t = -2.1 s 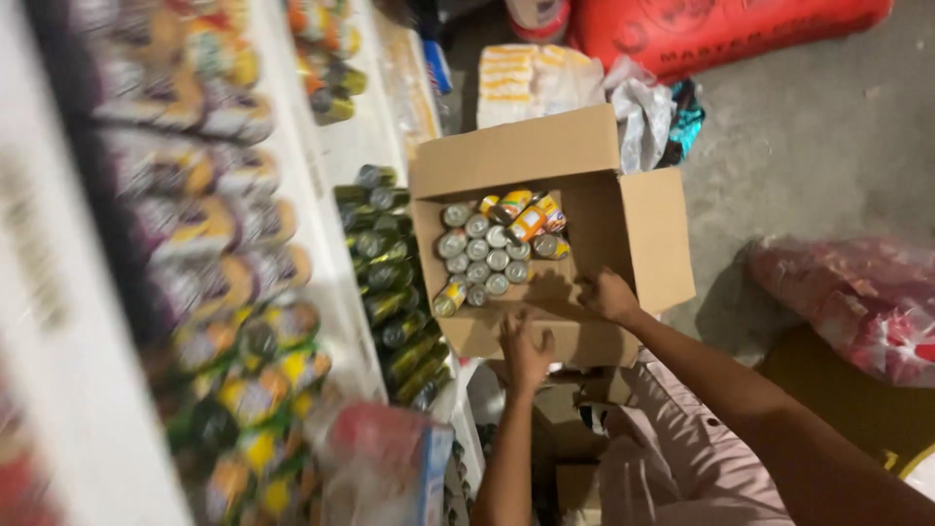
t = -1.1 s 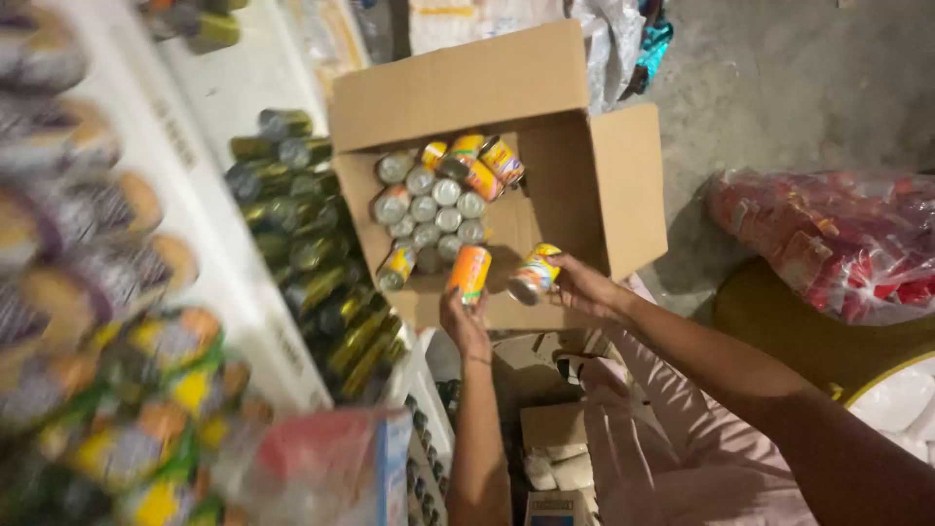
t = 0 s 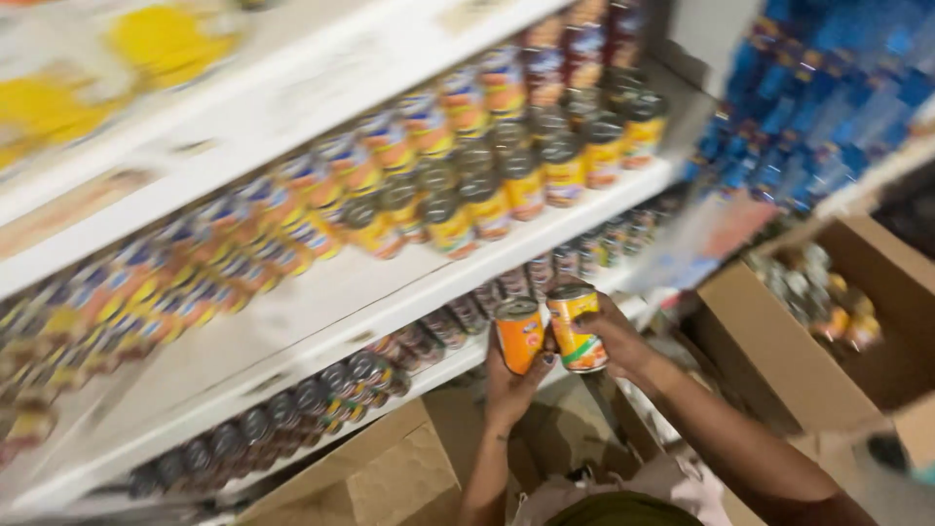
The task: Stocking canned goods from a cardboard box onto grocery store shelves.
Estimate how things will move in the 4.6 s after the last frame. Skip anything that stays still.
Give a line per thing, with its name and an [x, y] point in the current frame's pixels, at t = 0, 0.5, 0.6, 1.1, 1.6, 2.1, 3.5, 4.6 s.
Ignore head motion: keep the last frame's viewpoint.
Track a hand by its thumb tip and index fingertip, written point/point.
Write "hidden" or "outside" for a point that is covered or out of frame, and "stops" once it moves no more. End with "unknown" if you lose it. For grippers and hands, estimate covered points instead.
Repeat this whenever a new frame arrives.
orange and yellow can: [519, 335] [254, 325] [273, 319] [268, 286] [409, 281] stops
yellow can with green stripe: [576, 327] [377, 269] [385, 262] [381, 250] hidden hidden hidden hidden
yellow can with blue logo: hidden hidden hidden hidden hidden hidden [784, 260] [582, 396]
yellow and orange can: [776, 327] [776, 327] [776, 327] [776, 327] [776, 327] [776, 327] [799, 297] [662, 370]
left hand: [547, 355]/[525, 324] [373, 305]/[326, 266] [368, 300]/[335, 264] [372, 284]/[329, 246] [442, 322]/[388, 314] [671, 377]/[685, 354] [716, 298]/[707, 270] [559, 382]/[576, 368]
right hand: [575, 326]/[550, 294] [385, 295]/[366, 236] [388, 283]/[371, 227] [403, 253]/[383, 224] [520, 321]/[511, 304] [732, 416]/[730, 406] [845, 294]/[855, 281] [665, 388]/[645, 329]

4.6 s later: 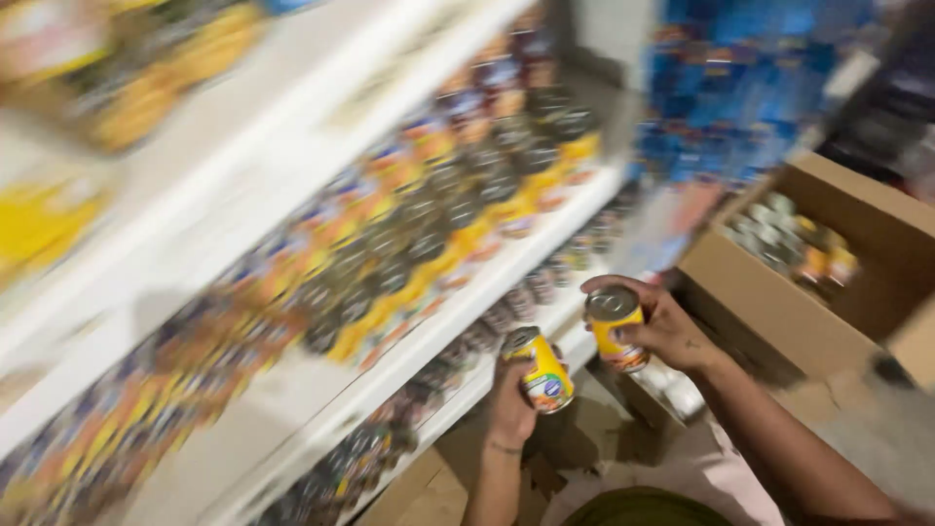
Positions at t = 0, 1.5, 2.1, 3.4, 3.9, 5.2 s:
yellow can with blue logo: [539, 371] hidden hidden hidden hidden [296, 370]
yellow and orange can: [618, 327] hidden hidden hidden hidden [310, 369]
yellow can with red lettering: [763, 281] [763, 281] [763, 281] [683, 355] [648, 376] [372, 407]
orange, yellow and green can: hidden hidden hidden [783, 254] [782, 285] [423, 450]
left hand: [528, 363]/[542, 345] [365, 392]/[327, 399] [710, 359]/[715, 334] [773, 324]/[759, 307] [726, 351]/[716, 338] [382, 444]/[353, 427]
right hand: [613, 343]/[586, 294] [420, 400]/[399, 383] [744, 345]/[763, 323] [781, 278]/[782, 289] [793, 292]/[786, 280] [445, 470]/[399, 421]

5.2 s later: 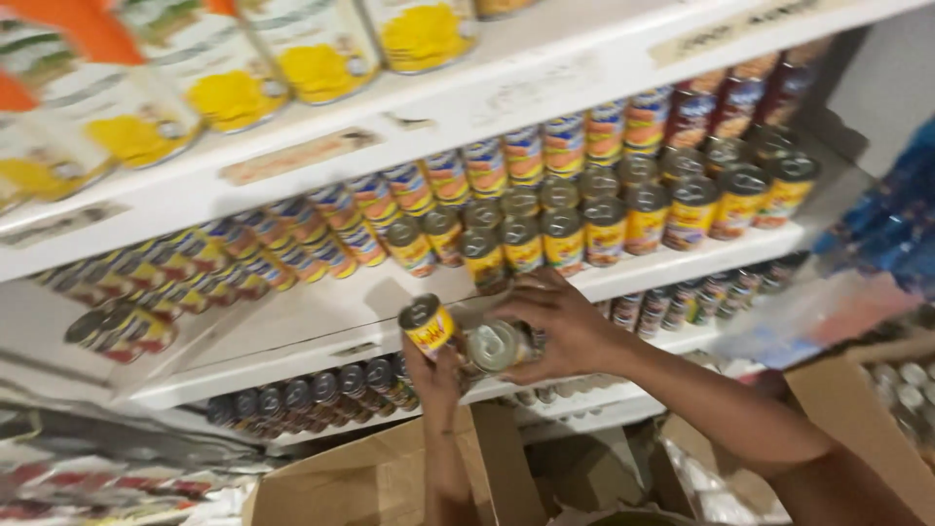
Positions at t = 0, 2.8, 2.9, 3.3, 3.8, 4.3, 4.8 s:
yellow can with purple label patch: hidden hidden hidden [913, 416] [913, 416] [913, 416] outside
yellow can with green stripe: hidden hidden hidden [846, 424] [879, 432] [915, 440] outside
right hand: [506, 374]/[491, 314] [876, 481]/[873, 476] [871, 475]/[862, 474] [847, 469]/[856, 465] [877, 426]/[882, 397] [888, 452]/[896, 420] outside

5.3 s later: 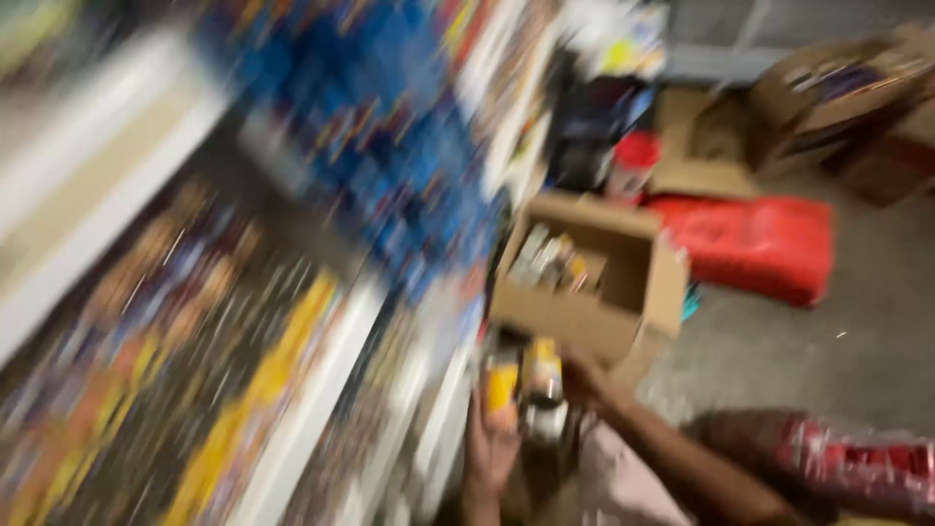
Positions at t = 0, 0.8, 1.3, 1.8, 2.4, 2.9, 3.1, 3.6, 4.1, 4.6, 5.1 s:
yellow can with purple label patch: [501, 392] outside outside outside hidden hidden hidden hidden hidden hidden hidden
yellow can with green stripe: [545, 373] outside outside outside hidden hidden hidden hidden hidden hidden hidden
yellow pull-tab can: hidden hidden hidden hidden hidden hidden [558, 317] [558, 317] [558, 317] [570, 317] [636, 313]
yellow can with food picture: hidden hidden hidden hidden hidden hidden [576, 321] [576, 321] [581, 317] [587, 313] [647, 344]
left hand: [473, 396]/[492, 377] outside outside outside outside [560, 475]/[545, 457] [606, 424]/[595, 406] [615, 362]/[604, 347] [601, 350]/[590, 336] [601, 386]/[589, 378] [608, 375]/[595, 366]
right hand: [554, 361]/[531, 352] outside outside outside outside [568, 411]/[568, 409] [608, 379]/[607, 374] [580, 321]/[580, 297] [576, 298]/[564, 282] [572, 313]/[567, 308] [646, 311]/[639, 303]

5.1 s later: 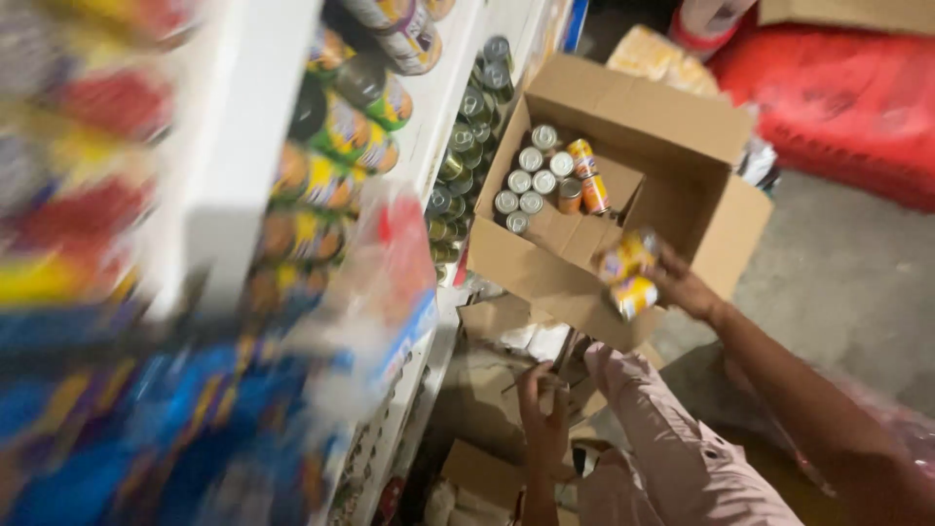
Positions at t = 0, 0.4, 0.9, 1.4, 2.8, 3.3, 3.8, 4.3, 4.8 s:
yellow pull-tab can: [628, 257] [512, 440] outside outside outside outside hidden hidden hidden
yellow can with food picture: [634, 297] [554, 455] outside outside outside hidden hidden hidden hidden
orange and yellow can: [595, 194] [595, 194] [595, 194] [595, 194] [595, 194] [595, 194] [595, 194] [595, 194] [586, 219]
orange-yellow pull-tab can: [570, 194] [570, 194] [570, 194] [570, 194] [570, 194] [570, 194] [570, 194] [570, 194] [555, 222]
left hand: [558, 382]/[547, 363] [502, 473]/[501, 435] outside outside outside outside unknown
right hand: [638, 271]/[635, 248] [541, 489]/[505, 433] outside outside outside outside outside/[446, 502] [561, 356]/[568, 334] [548, 237]/[564, 199]

